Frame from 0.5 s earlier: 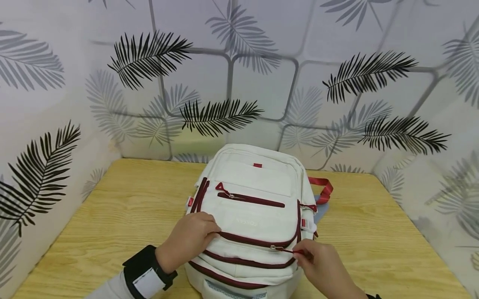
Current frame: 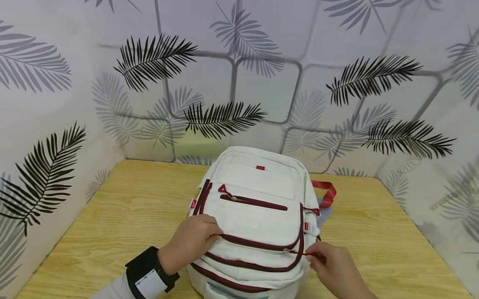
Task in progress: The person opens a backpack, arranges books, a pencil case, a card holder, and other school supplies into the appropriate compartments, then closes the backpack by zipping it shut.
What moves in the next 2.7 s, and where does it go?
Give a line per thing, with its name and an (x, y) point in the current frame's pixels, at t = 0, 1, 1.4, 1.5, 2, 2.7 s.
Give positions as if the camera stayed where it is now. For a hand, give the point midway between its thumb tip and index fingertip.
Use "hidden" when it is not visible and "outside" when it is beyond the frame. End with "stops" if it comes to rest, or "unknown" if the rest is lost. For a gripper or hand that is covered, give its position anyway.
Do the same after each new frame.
left hand: (225, 229) (216, 225) stops
right hand: (303, 248) (310, 227) (306, 213) (306, 210) (302, 199) unknown

